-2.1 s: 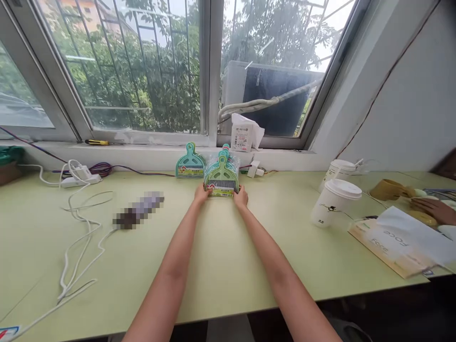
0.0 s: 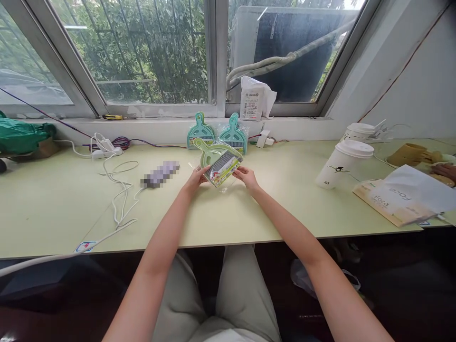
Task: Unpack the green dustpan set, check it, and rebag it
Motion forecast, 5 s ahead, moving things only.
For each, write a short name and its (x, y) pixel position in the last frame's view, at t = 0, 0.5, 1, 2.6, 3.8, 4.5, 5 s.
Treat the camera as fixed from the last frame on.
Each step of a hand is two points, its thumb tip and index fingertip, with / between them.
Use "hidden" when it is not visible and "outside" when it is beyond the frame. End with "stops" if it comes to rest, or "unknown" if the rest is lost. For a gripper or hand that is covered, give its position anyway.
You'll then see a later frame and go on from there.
light green dustpan: (219, 161) (224, 168) (235, 162) (226, 171) (242, 190) (245, 188) (234, 180)
small green brush with grey bristles: (219, 161) (224, 168) (235, 163) hidden (243, 187) (245, 187) (234, 181)
colourful paper label card: (226, 170) (230, 175) (238, 168) (269, 168) stops
clear plastic bag: (218, 161) (218, 167) (177, 168) (169, 169) stops
left hand: (210, 167)/(211, 165) (202, 161)/(208, 167) (168, 157)/(146, 151) (213, 164)/(216, 160) (229, 181)/(227, 185) (222, 183)/(226, 186) (233, 177)/(228, 167)
right hand: (233, 169)/(236, 169) (232, 169)/(236, 166) (244, 166)/(246, 164) unknown

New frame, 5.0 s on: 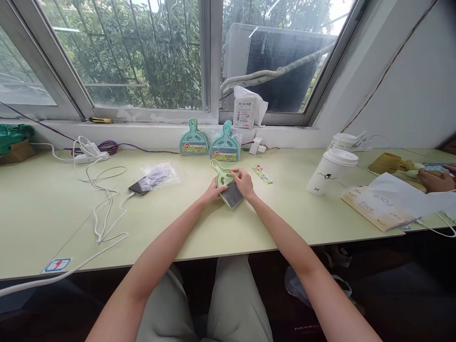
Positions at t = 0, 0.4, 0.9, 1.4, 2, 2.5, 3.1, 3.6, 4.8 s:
light green dustpan: (227, 187) (208, 175) (208, 175) (211, 176) (214, 169) (227, 170) (225, 174) (224, 176) (224, 163)
small green brush with grey bristles: (228, 188) (209, 175) (208, 175) (212, 176) (214, 169) (227, 171) (226, 174) (224, 176) (225, 165)
colourful paper label card: (262, 175) (246, 173) (241, 178) (239, 165) (224, 173) (235, 172) (233, 174) (230, 176) (232, 167)
clear plastic bag: (160, 176) (160, 176) (160, 176) (160, 176) (160, 176) (159, 174) (184, 179) (191, 168) (211, 156)
left hand: (227, 184)/(222, 173) (205, 175)/(200, 173) (204, 176)/(199, 172) (209, 174)/(205, 171) (216, 180)/(210, 169) (189, 175)/(186, 172) (201, 182)/(202, 181) (189, 178)/(193, 172) (217, 170)/(223, 167)
right hand: (236, 171)/(235, 169) (258, 181)/(248, 179) (237, 182)/(235, 178) (237, 168)/(236, 161) (222, 177)/(227, 165) (234, 175)/(238, 171) (235, 177)/(236, 171) (232, 178)/(234, 172) (231, 171)/(234, 170)

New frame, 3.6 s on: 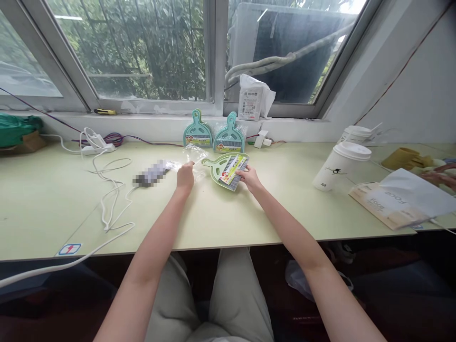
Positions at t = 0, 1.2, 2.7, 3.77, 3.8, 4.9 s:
light green dustpan: (227, 170) (227, 156) (224, 159) (227, 153) (227, 152) (211, 155)
small green brush with grey bristles: (227, 170) (228, 158) (226, 159) (227, 154) (228, 153) (211, 156)
colourful paper label card: (233, 169) (233, 161) (231, 161) (231, 159) (231, 159) (213, 161)
clear plastic bag: (194, 161) (214, 149) (216, 154) (219, 146) (220, 145) (208, 155)
left hand: (192, 171)/(196, 165) (220, 163)/(226, 161) (222, 170)/(224, 168) (213, 156)/(200, 149) (214, 157)/(206, 151) (202, 165)/(205, 162)
right hand: (235, 172)/(238, 166) (234, 165)/(237, 164) (228, 168)/(229, 166) (233, 164)/(235, 161) (233, 164)/(236, 161) (237, 172)/(228, 162)

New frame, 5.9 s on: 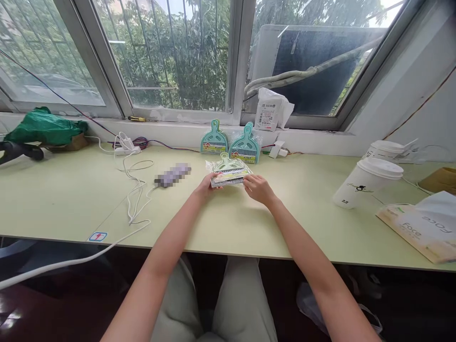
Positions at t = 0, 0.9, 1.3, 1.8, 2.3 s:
left hand: (218, 175)/(223, 175) (215, 172)/(220, 172) (214, 177)/(219, 174) (217, 179)/(221, 175) (224, 183)/(229, 179)

